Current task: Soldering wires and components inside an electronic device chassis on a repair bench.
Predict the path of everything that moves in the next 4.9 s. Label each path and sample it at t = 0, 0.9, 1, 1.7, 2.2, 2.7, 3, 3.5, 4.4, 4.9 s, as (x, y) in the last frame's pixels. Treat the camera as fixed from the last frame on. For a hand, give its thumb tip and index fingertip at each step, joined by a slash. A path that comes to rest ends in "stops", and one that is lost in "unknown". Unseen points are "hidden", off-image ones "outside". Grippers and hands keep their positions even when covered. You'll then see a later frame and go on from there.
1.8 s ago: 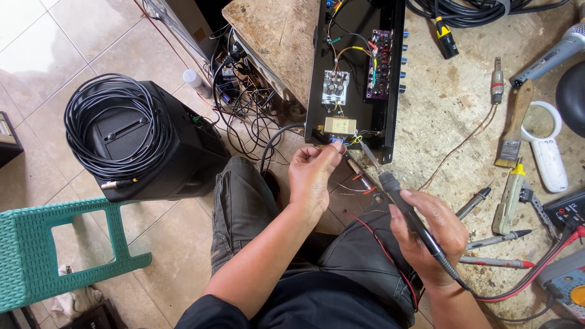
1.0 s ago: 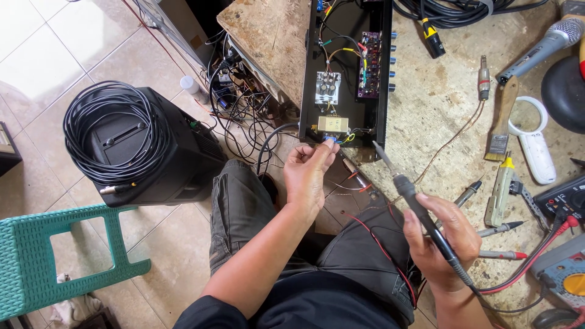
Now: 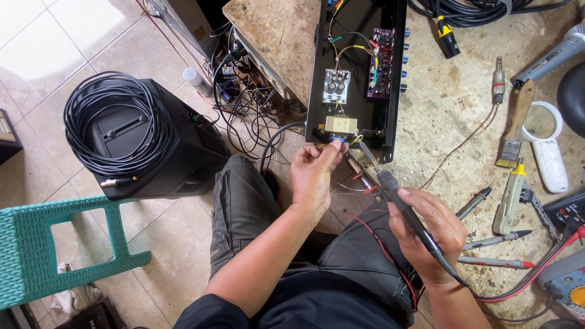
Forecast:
black soldering iron: (400, 201) (396, 201) (398, 202) (417, 214) (402, 208) (392, 194) (389, 191) (389, 191) stops
right hand: (392, 205)/(400, 194) (388, 206)/(395, 194) (390, 207)/(397, 195) (408, 220)/(419, 209) (393, 213)/(402, 201) (385, 201)/(393, 188) (381, 198)/(391, 186) (381, 198)/(390, 185) (387, 196)/(398, 181) (388, 198)/(397, 183)

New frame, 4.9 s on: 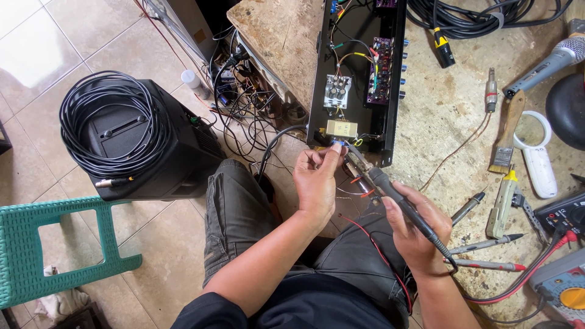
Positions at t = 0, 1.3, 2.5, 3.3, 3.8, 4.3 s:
black soldering iron: (393, 193) (397, 192) (428, 199) (440, 215) (451, 220) (466, 226)
right hand: (388, 200)/(397, 186) (389, 197)/(394, 180) (424, 210)/(435, 194) (433, 224)/(445, 208) (447, 229)/(458, 213) (463, 235)/(475, 221)

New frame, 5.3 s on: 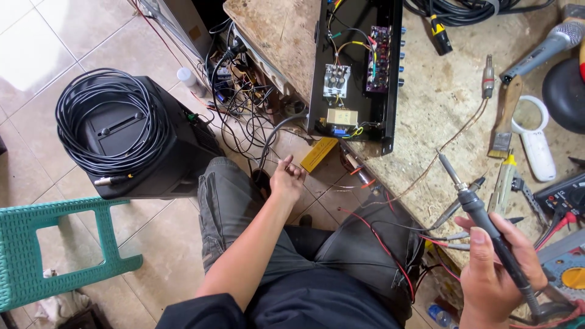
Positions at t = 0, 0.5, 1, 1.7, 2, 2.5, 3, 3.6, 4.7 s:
black soldering iron: (481, 218) (467, 207) (475, 196) (421, 122) (425, 129) (430, 137) (424, 128) (421, 117) (398, 151)
thin solder wire: (314, 191) (287, 190) (300, 163) hidden hidden hidden hidden hidden (355, 174)
left hand: (281, 160)/(291, 156) (217, 176)/(240, 171) (318, 155)/(295, 151) (342, 139)/(311, 101) (337, 137)/(307, 103) (328, 142)/(309, 114) (337, 137)/(304, 96) (337, 132)/(303, 90) (351, 182)/(344, 170)
right hand: (479, 229)/(493, 215) (463, 218)/(477, 204) (470, 217)/(486, 200) (380, 143)/(411, 128) (386, 148)/(414, 131) (386, 158)/(418, 138) (384, 148)/(414, 128) (382, 137)/(410, 121) (391, 170)/(377, 160)

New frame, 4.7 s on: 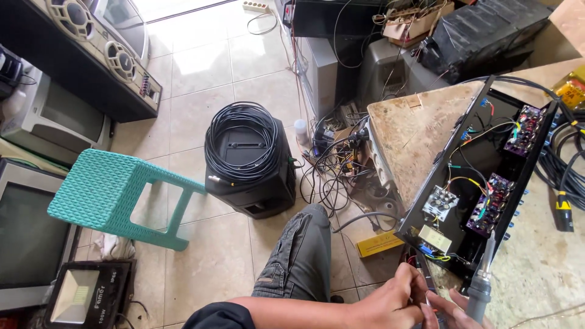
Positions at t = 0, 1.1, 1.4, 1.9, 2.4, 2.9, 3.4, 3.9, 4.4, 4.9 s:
black soldering iron: (477, 300) outside outside outside outside (474, 328) (475, 328) (474, 328) (473, 328) outside
thin solder wire: (427, 300) (426, 256) (431, 259) stops
left hand: (422, 306)/(418, 290) (407, 259)/(403, 264) (412, 254)/(405, 260) (420, 252)/(409, 258) (420, 251)/(410, 255) stops
right hand: (462, 314)/(449, 294) outside outside outside outside/(478, 323) (468, 328)/(476, 321) outside/(475, 322) (468, 328)/(475, 322) outside/(474, 323) outside

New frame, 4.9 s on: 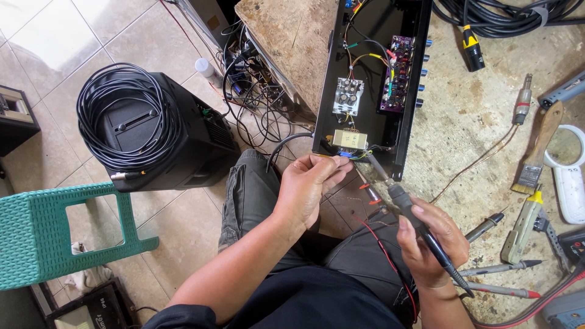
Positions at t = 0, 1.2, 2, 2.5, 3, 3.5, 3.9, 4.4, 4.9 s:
black soldering iron: (411, 212) (438, 216) (470, 237) (539, 278) (527, 293) (413, 157) (405, 146) stops
thin solder wire: (347, 159) (340, 167) (333, 170) (331, 171) (328, 173) (326, 174) (326, 173) (325, 174) (326, 178)
left hand: (338, 158)/(330, 167) (331, 157)/(320, 167) (324, 159)/(320, 167) (326, 162)/(319, 165) (329, 165)/(328, 171) (329, 160)/(330, 157) (328, 152)/(329, 153) stops
right hand: (405, 220)/(415, 210) (432, 227)/(448, 215) (450, 247)/(458, 236) (502, 274)/(525, 276) (481, 280)/(505, 288) (357, 165)/(395, 152) (347, 155)/(387, 142) (345, 154)/(386, 143) (347, 155)/(383, 145)

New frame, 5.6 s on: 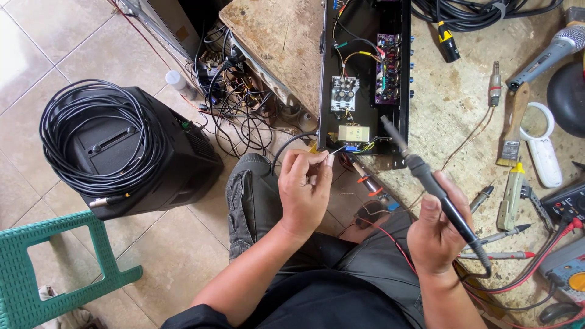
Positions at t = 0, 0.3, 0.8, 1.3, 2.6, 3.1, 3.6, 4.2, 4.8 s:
black soldering iron: (431, 185) (417, 186) (411, 188) (409, 188) (411, 191) (407, 188) stops
left hand: (329, 159)/(325, 157) (332, 158)/(330, 159) (331, 154)/(330, 156) (332, 153)/(331, 155) (339, 166)/(325, 175) (331, 155)/(333, 152) (330, 151)/(331, 149) stops
right hand: (432, 201)/(441, 180) (421, 193)/(421, 178) (415, 194)/(412, 180) (413, 193)/(411, 180) (416, 201)/(419, 186) (415, 196)/(414, 182) stops

